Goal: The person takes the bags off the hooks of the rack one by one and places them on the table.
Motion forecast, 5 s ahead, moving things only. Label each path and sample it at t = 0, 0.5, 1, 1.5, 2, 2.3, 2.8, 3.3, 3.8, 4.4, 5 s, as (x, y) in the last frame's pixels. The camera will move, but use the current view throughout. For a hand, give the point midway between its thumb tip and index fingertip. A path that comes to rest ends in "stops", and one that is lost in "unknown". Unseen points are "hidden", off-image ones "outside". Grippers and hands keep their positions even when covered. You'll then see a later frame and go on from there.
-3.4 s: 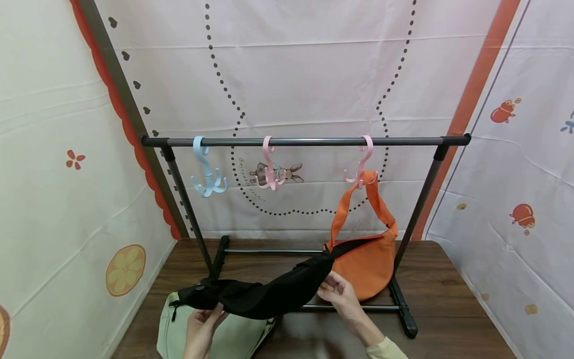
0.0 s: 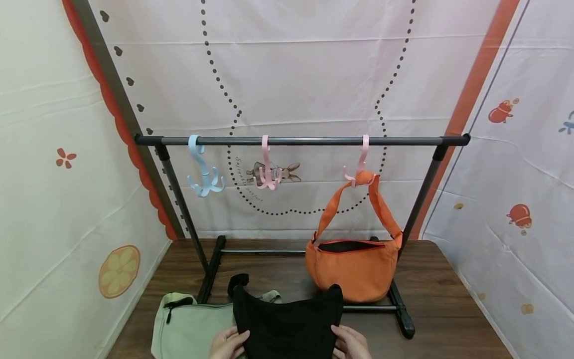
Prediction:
left hand: (242, 332) (242, 333) (241, 335) (241, 338) (241, 337) (235, 327) (249, 304) (263, 282) (283, 246) (311, 219) (333, 199)

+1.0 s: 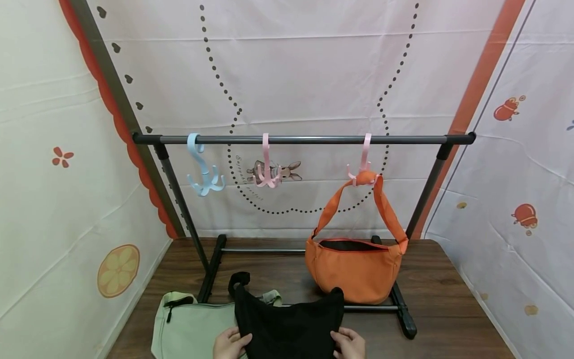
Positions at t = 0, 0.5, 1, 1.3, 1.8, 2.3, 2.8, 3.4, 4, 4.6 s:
left hand: (242, 335) (242, 338) (241, 337) (236, 327) (249, 304) (264, 282) (284, 247) (313, 219) (335, 199) (361, 154)
right hand: (331, 335) (331, 338) (333, 336) (338, 323) (338, 311) (337, 304) (333, 296) (341, 282) (347, 280) (352, 282)

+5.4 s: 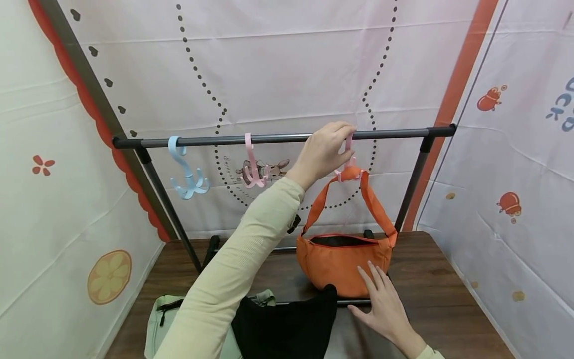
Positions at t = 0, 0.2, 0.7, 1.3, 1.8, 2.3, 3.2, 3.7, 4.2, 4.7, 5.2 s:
right hand: (350, 287) (351, 287) (365, 265) (369, 237) (369, 198) (363, 179) (369, 166) (364, 153) (358, 152) (355, 155) (347, 155)

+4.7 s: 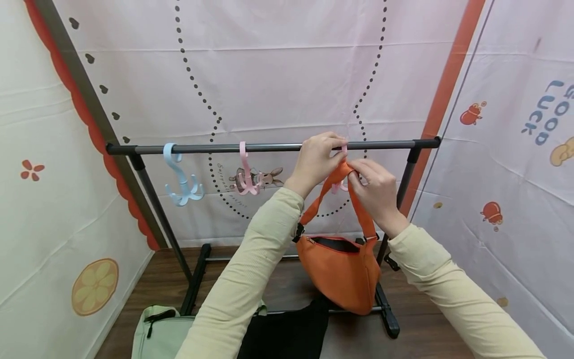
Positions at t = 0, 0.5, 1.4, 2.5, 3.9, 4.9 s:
orange shoulder bag: (339, 273) (333, 271) (332, 294) (331, 293) (314, 299) (307, 319)
left hand: (344, 145) (343, 144) (315, 172) (276, 285) (262, 295) (248, 304)
right hand: (346, 163) (338, 163) (339, 159) (341, 154) (355, 171) (351, 232)

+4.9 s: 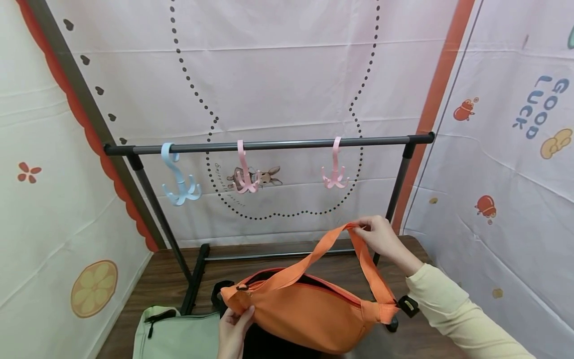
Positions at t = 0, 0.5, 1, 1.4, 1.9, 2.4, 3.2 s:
orange shoulder bag: (307, 315) (304, 304) (289, 290) (288, 284) (294, 289) (302, 295) (315, 301)
left hand: (248, 302) (245, 298) (234, 292) (231, 290) (237, 294) (245, 297) (263, 302)
right hand: (348, 228) (348, 242) (365, 250) (364, 272) (351, 288) (349, 297) (355, 310)

